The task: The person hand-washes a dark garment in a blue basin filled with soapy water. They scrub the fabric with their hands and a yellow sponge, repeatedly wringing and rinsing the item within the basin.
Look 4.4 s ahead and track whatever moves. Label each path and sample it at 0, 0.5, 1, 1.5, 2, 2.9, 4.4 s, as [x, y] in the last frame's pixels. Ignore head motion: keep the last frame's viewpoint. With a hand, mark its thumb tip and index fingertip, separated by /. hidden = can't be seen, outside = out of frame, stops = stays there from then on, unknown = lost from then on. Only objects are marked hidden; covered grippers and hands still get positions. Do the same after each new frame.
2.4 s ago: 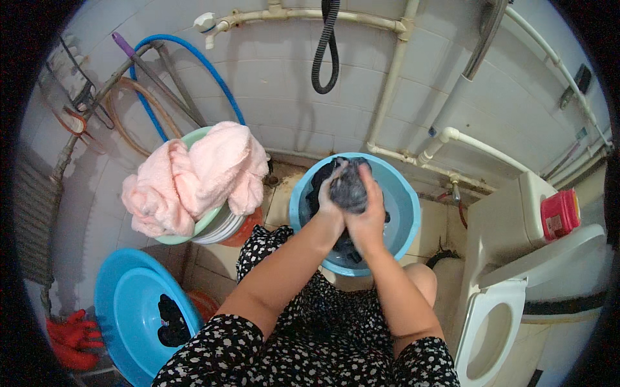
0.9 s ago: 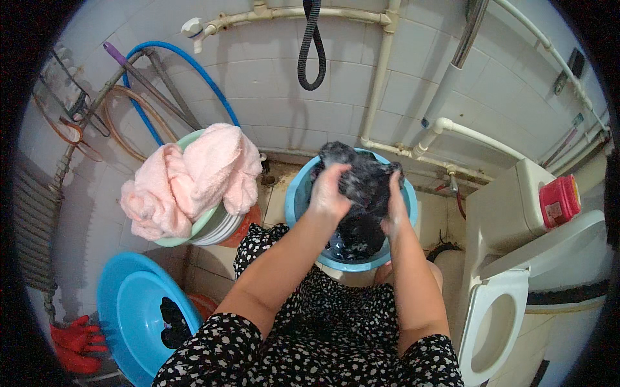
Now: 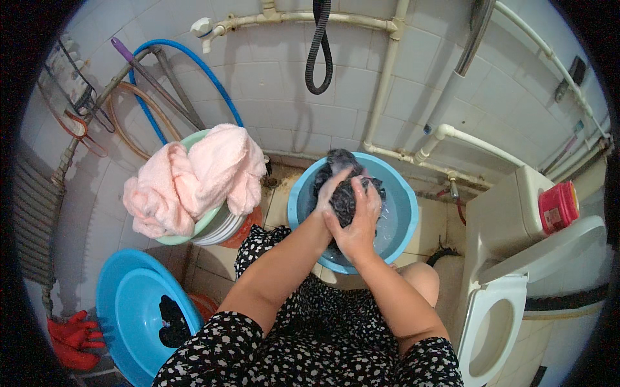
dark wet garment: [347, 193] [348, 191] [368, 194] [359, 201] [353, 197] [359, 196] [338, 194]
left hand: [349, 168]/[363, 170] [351, 187]/[362, 184] [365, 181]/[371, 182] [364, 194]/[375, 193] [346, 179]/[353, 161] [338, 185]/[338, 172] [341, 171]/[353, 170]
right hand: [332, 214]/[356, 181] [347, 196]/[365, 185] [400, 176]/[416, 169] [373, 176]/[383, 178] [377, 199]/[400, 173] [418, 169]/[409, 161] [357, 204]/[348, 173]

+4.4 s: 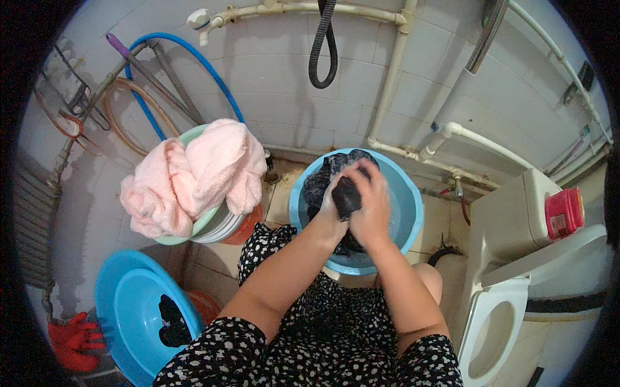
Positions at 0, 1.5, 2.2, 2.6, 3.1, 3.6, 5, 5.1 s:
dark wet garment: [341, 193] [350, 192] [346, 181] [341, 181] [338, 182] [336, 182] [368, 208] [371, 209]
left hand: [345, 170]/[357, 169] [371, 180]/[379, 178] [333, 146]/[353, 144] [331, 145]/[346, 149] [328, 147]/[337, 152] [322, 145]/[333, 151] [365, 171]/[363, 152] [366, 168]/[367, 152]
right hand: [361, 204]/[351, 172] [379, 175]/[382, 167] [341, 220]/[361, 185] [334, 223]/[349, 186] [333, 225]/[344, 183] [331, 225]/[345, 184] [366, 206]/[373, 188] [371, 195]/[377, 184]

